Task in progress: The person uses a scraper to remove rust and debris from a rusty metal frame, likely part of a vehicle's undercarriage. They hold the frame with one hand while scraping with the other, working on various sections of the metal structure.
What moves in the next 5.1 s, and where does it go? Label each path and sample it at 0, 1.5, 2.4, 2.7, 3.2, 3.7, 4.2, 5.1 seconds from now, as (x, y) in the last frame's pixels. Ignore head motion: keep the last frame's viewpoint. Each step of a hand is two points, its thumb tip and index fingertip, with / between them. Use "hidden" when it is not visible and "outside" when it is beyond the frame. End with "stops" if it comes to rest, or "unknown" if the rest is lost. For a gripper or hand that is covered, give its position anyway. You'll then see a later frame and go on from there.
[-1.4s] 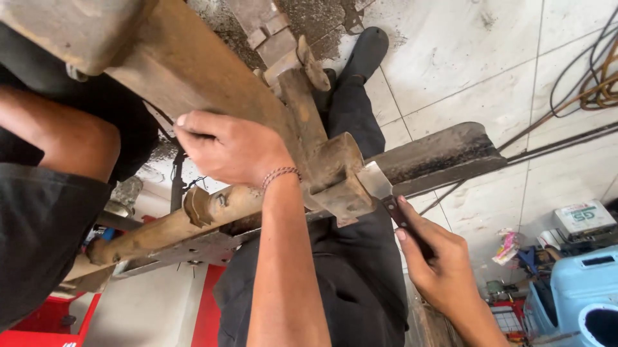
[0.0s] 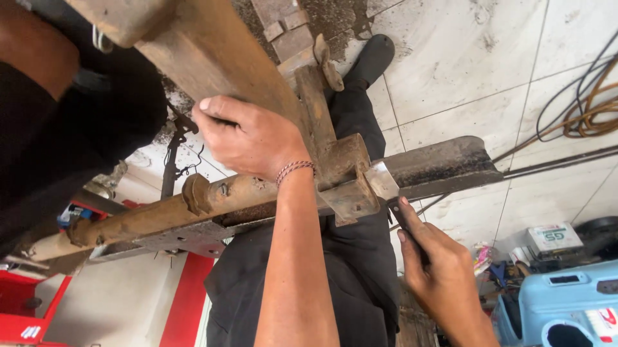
metal scraper with dark handle: (396, 208) (384, 203) (384, 174) (371, 194) (392, 191) (366, 169) (386, 184) (387, 168)
left hand: (200, 100)/(224, 104) (189, 102)/(188, 93) (190, 101)/(196, 93) (190, 100)/(194, 91) (190, 102)/(197, 95) (199, 91)/(198, 91) (179, 83)/(174, 86) (175, 75)/(201, 85)
right hand: (402, 236)/(402, 197) (387, 229)/(389, 190) (383, 198)/(387, 162) (376, 223)/(376, 188) (393, 212)/(399, 186) (376, 190)/(377, 153) (394, 208)/(395, 175) (397, 192)/(401, 168)

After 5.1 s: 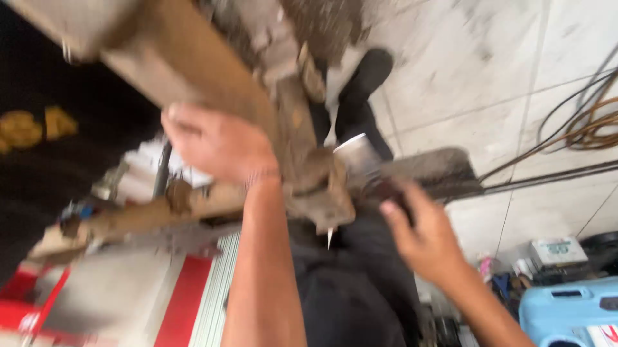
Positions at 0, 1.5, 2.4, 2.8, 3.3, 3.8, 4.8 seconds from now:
metal scraper with dark handle: (377, 180) (389, 190) (388, 189) (392, 186) (390, 182) (368, 167) (385, 186)
left hand: (168, 103)/(195, 109) (160, 93)/(191, 91) (153, 87)/(177, 82) (151, 84)/(160, 83) (144, 80)/(161, 78) (170, 100)/(190, 102) (154, 83)/(189, 91)
right hand: (386, 204)/(390, 180) (395, 206)/(396, 184) (394, 201)/(390, 180) (398, 198)/(392, 178) (395, 197)/(393, 173) (376, 185)/(381, 162) (385, 199)/(385, 179)

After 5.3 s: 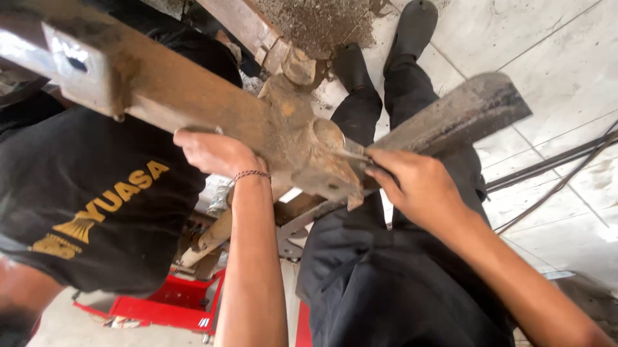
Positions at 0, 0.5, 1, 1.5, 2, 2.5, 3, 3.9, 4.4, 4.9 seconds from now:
metal scraper with dark handle: (368, 161) (359, 155) (369, 160) (376, 162) (366, 165) (351, 134) (365, 155) (356, 163) (388, 161) (372, 161)
left hand: (179, 137)/(193, 132) (221, 155)/(235, 149) (226, 156)/(241, 148) (227, 152)/(240, 143) (227, 156)/(243, 147) (225, 153)/(243, 146) (228, 150)/(239, 145) (223, 164)/(241, 158) (223, 155)/(240, 153) (222, 159)/(241, 155)
right hand: (370, 171)/(371, 152) (361, 165)/(361, 150) (363, 166)/(368, 151) (367, 167)/(373, 161) (359, 169)/(364, 160) (350, 145)/(353, 133) (361, 163)/(368, 149) (360, 173)/(363, 156) (384, 170)/(391, 158) (372, 167)/(379, 166)

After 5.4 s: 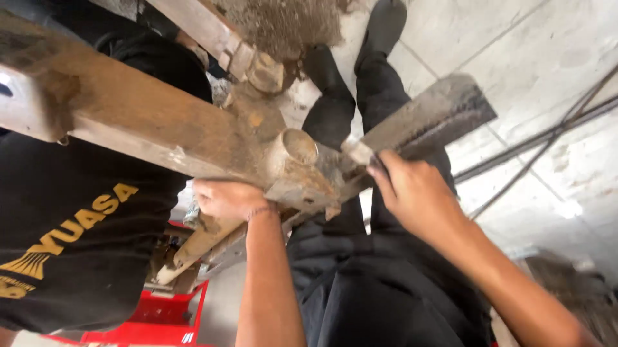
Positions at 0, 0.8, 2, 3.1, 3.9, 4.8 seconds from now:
metal scraper with dark handle: (375, 164) (346, 181) (359, 161) (358, 150) (351, 147) (359, 145)
left hand: (195, 183)/(217, 175) (198, 184)/(216, 173) (200, 182)/(213, 167) (204, 179)/(225, 174) (202, 180)/(216, 166) (206, 176)/(213, 162)
right hand: (368, 174)/(375, 174) (347, 193)/(349, 177) (356, 172)/(356, 156) (358, 156)/(357, 141) (359, 155)/(354, 137) (363, 152)/(357, 130)

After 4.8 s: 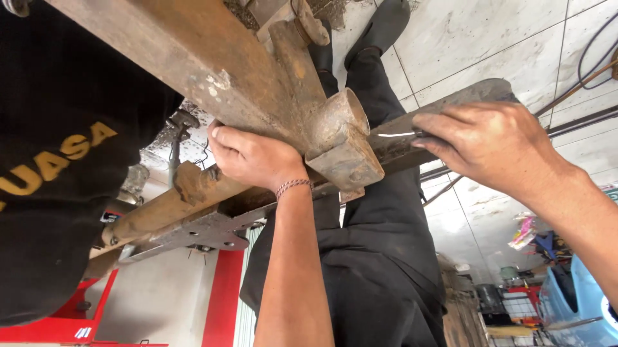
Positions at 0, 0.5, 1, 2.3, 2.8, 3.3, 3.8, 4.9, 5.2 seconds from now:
metal scraper with dark handle: (417, 134) (409, 132) (407, 133) (414, 138) (399, 122) (411, 125) (410, 120) (401, 99) (409, 114)
left hand: (214, 129)/(218, 114) (216, 129)/(224, 111) (213, 130)/(214, 114) (219, 130)/(220, 114) (221, 129)/(221, 114) (224, 121)/(223, 111) (217, 120)/(222, 106) (220, 121)/(223, 108) (225, 115)/(226, 104)
right hand: (420, 143)/(419, 117) (413, 145)/(413, 120) (415, 146)/(420, 122) (425, 154)/(440, 136) (410, 136)/(448, 124) (423, 136)/(428, 107) (412, 136)/(429, 122) (411, 114)/(426, 92) (414, 132)/(430, 105)

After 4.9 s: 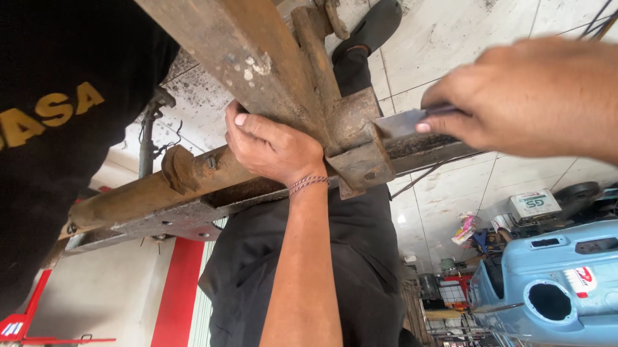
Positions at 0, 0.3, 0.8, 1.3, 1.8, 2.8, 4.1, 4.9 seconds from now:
metal scraper with dark handle: (425, 116) (433, 133) (437, 142) (439, 130) (429, 98) (483, 100) (446, 176) (424, 112)
left hand: (238, 114)/(233, 97) (244, 108)/(237, 94) (233, 109)/(229, 94) (237, 106)/(232, 89) (241, 104)/(234, 89) (227, 106)/(236, 86) (233, 94)/(236, 76) (237, 89)/(240, 74)
right hand: (436, 133)/(448, 112) (439, 151)/(453, 126) (417, 150)/(439, 163) (432, 143)/(443, 135) (431, 112)/(448, 87) (464, 127)/(486, 86) (509, 299)/(458, 203) (439, 105)/(449, 106)

